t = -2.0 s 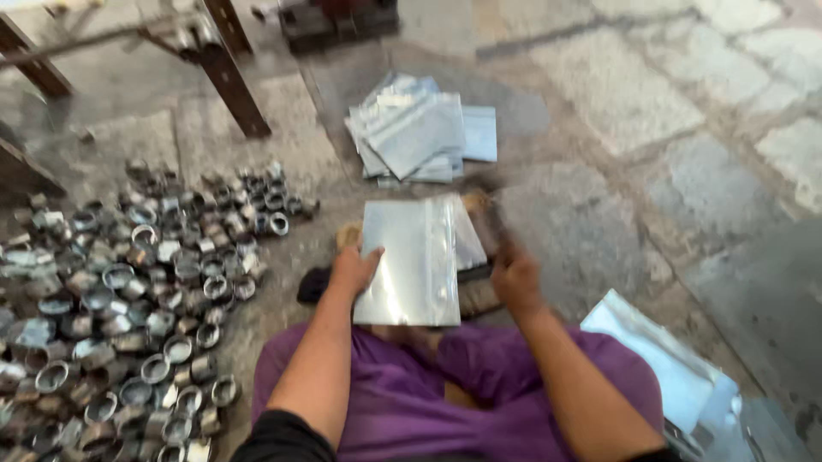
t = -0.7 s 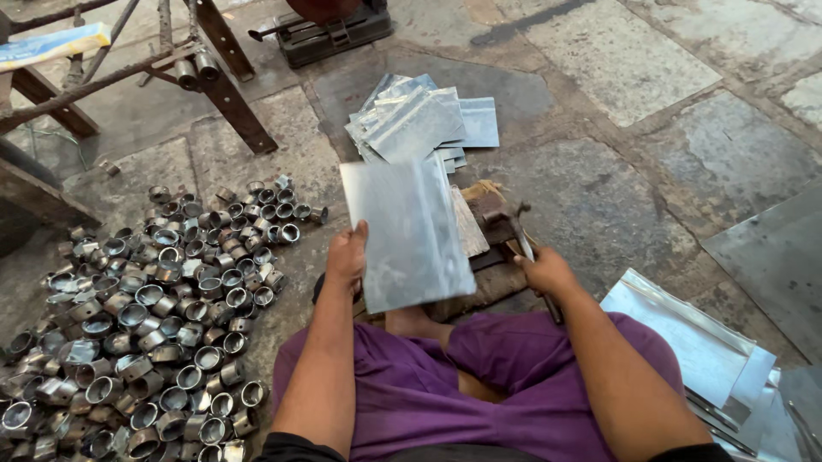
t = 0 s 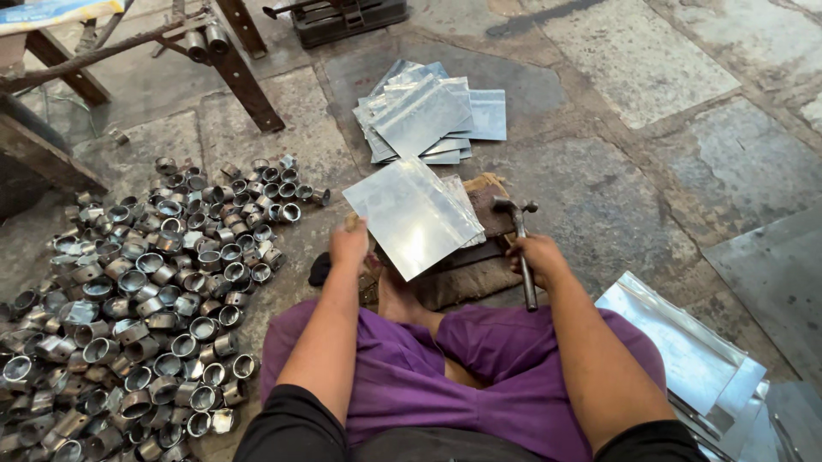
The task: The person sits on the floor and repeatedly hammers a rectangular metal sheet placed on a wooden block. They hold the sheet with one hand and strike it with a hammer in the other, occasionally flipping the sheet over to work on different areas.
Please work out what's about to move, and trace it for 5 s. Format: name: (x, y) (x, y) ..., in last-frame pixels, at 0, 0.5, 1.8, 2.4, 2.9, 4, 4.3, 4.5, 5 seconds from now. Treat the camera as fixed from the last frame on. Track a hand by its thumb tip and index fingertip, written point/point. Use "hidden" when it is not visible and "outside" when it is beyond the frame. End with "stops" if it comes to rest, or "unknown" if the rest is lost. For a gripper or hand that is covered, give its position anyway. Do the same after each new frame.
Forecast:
rectangular metal sheet: (412, 217) (384, 210) (390, 200) (394, 202) (400, 201) (403, 208) (404, 212) stops
ball-peen hammer: (521, 240) (519, 244) (473, 230) (479, 219) (465, 241) (525, 234) (511, 196) (569, 209) (582, 197)
left hand: (366, 222)/(351, 220) (351, 213)/(348, 214) (366, 202)/(355, 196) (369, 203)/(361, 198) (375, 204)/(366, 198) (375, 209)/(369, 206) (375, 210)/(368, 208) (375, 205)/(372, 208) (378, 210)/(366, 204)
right hand: (516, 239)/(511, 246) (511, 249)/(515, 243) (480, 251)/(486, 221) (482, 242)/(497, 213) (479, 252)/(488, 228) (506, 246)/(515, 220) (504, 227)/(522, 201) (531, 236)/(543, 212) (548, 231)/(561, 196)

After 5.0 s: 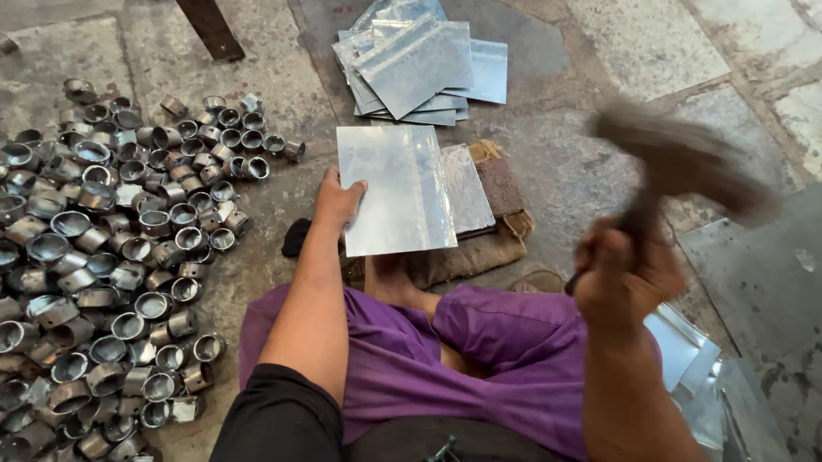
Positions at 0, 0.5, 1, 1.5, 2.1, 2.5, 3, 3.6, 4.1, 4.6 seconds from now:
rectangular metal sheet: (396, 190) (392, 193) (392, 197) (395, 200) (395, 203) (394, 205) (393, 209) stops
ball-peen hammer: (642, 208) (540, 182) (485, 214) (484, 223) (511, 225) (627, 194) (539, 180) (519, 183) (487, 209) (475, 223)
right hand: (602, 243)/(611, 201) (534, 220)/(549, 196) (490, 235)/(497, 221) (496, 244)/(507, 223) (509, 248)/(517, 226) (590, 235)/(590, 204) (536, 225)/(544, 203) (522, 225)/(527, 206) (490, 234)/(501, 213) (494, 239)/(501, 221)

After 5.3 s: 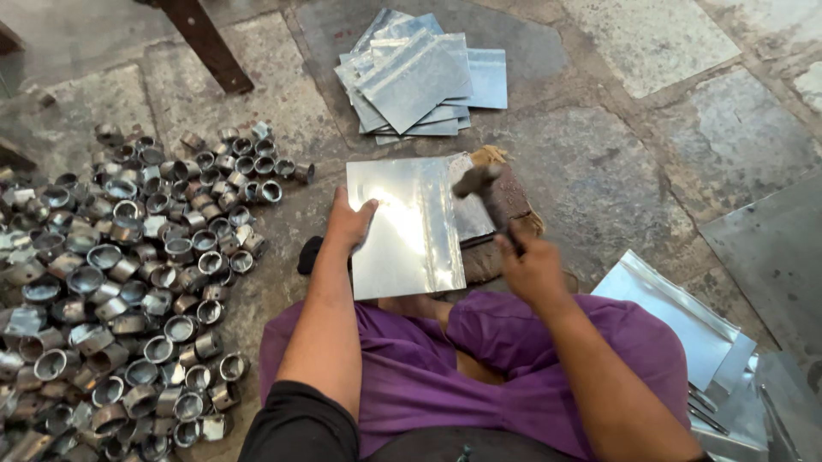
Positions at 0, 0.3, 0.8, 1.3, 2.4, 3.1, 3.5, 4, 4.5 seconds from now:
rectangular metal sheet: (405, 227) (406, 229) (406, 231) (405, 234) (406, 238) (409, 244) stops
ball-peen hammer: (493, 208) (663, 190) (557, 174) (499, 200) (484, 219) (498, 198) (541, 215) (595, 196) (590, 178)
right hand: (501, 235)/(511, 220) (606, 225)/(602, 206) (547, 221)/(560, 191) (507, 233)/(517, 211) (500, 242)/(506, 223) (508, 230)/(517, 214) (527, 240)/(537, 219) (559, 234)/(575, 204) (564, 226)/(574, 199)

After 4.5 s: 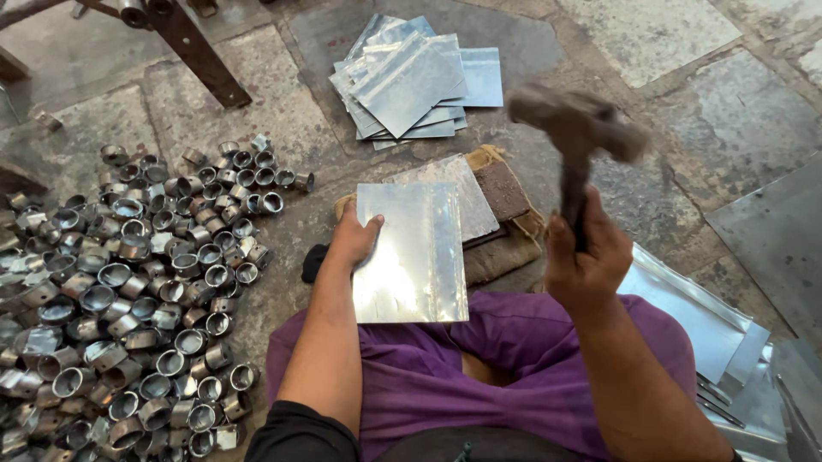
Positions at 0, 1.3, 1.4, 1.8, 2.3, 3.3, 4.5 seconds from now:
rectangular metal sheet: (410, 253) (409, 254) (407, 254) (408, 256) (411, 254) (398, 221) (431, 211)
ball-peen hammer: (574, 173) (531, 187) (475, 208) (543, 166) (489, 182) (471, 218) (532, 238)
left hand: (378, 218)/(357, 202) (379, 218)/(358, 201) (378, 218)/(359, 201) (379, 219)/(360, 200) (380, 218)/(364, 206) (356, 200)/(340, 198) (378, 228)/(390, 217)
right hand: (551, 223)/(560, 196) (518, 217)/(524, 195) (493, 225)/(498, 208) (525, 203)/(535, 180) (492, 211)/(500, 193) (483, 237)/(490, 221) (529, 234)/(525, 244)

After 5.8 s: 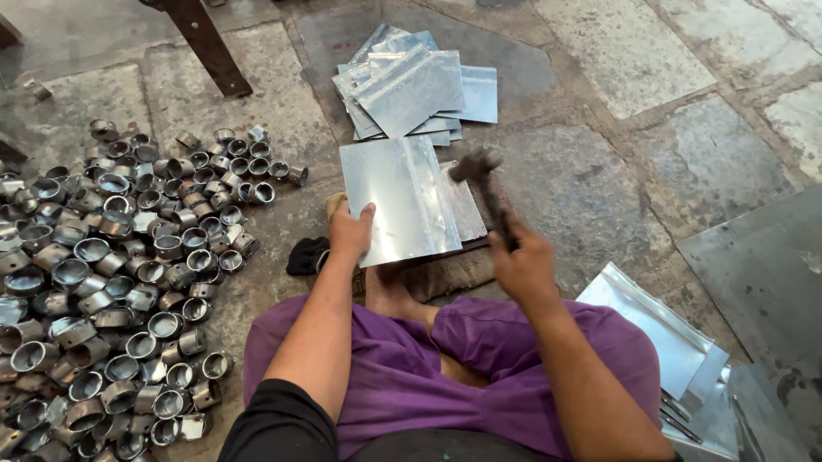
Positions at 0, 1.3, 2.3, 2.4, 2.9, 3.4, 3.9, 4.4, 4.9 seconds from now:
rectangular metal sheet: (399, 200) (405, 212) (404, 222) (405, 224) (407, 222) (407, 230) (405, 240) stops
ball-peen hammer: (489, 199) (612, 152) (503, 190) (555, 161) (500, 192) (488, 201) (489, 201) (485, 201) (484, 182)
left hand: (372, 204)/(361, 204) (376, 217)/(352, 198) (378, 220)/(355, 199) (377, 222)/(357, 201) (379, 224)/(351, 203) (379, 227)/(354, 204) stops
right hand: (494, 233)/(503, 216) (568, 203)/(594, 173) (505, 223)/(516, 200) (541, 210)/(556, 186) (504, 231)/(514, 207) (499, 234)/(509, 208) (491, 231)/(503, 209) (495, 231)/(502, 209) (493, 215)/(499, 193)

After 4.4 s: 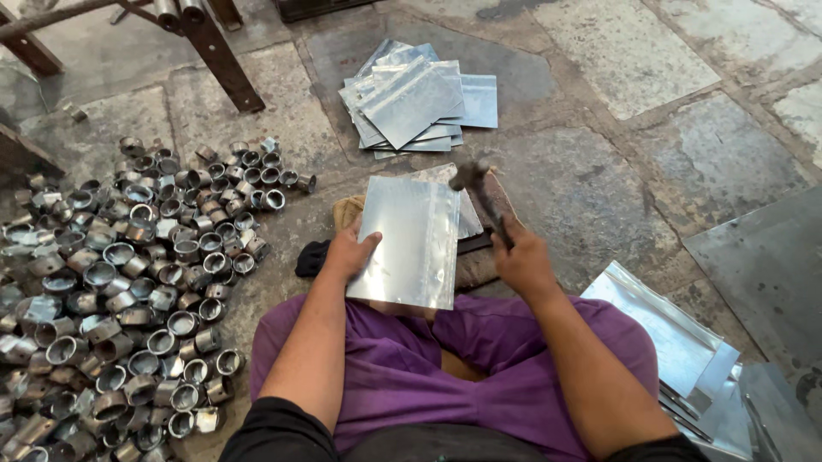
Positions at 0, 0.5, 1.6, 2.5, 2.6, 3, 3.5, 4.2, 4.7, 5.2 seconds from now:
rectangular metal sheet: (406, 243) (408, 247) (397, 214) (388, 205) (389, 206) (390, 204) (389, 208) (391, 204) (379, 205) (369, 185)
ball-peen hammer: (484, 205) (483, 187) (505, 193) (483, 218) (479, 224) (541, 201) (494, 227) (458, 230) (492, 242) (481, 242)
left hand: (380, 237)/(368, 214) (381, 237)/(363, 217) (362, 217)/(355, 211) (356, 209)/(352, 206) (357, 208)/(351, 205) (358, 209)/(351, 206) (357, 206)/(350, 208) (357, 209)/(348, 208) (339, 208)/(342, 208) (335, 208)/(355, 212)
right hand: (495, 234)/(501, 212) (493, 219)/(499, 198) (502, 240)/(512, 214) (491, 260)/(498, 231) (487, 264)/(492, 235) (518, 253)/(532, 229) (494, 264)/(502, 237) (472, 266)/(478, 243) (491, 262)/(492, 260) (481, 263)/(487, 247)

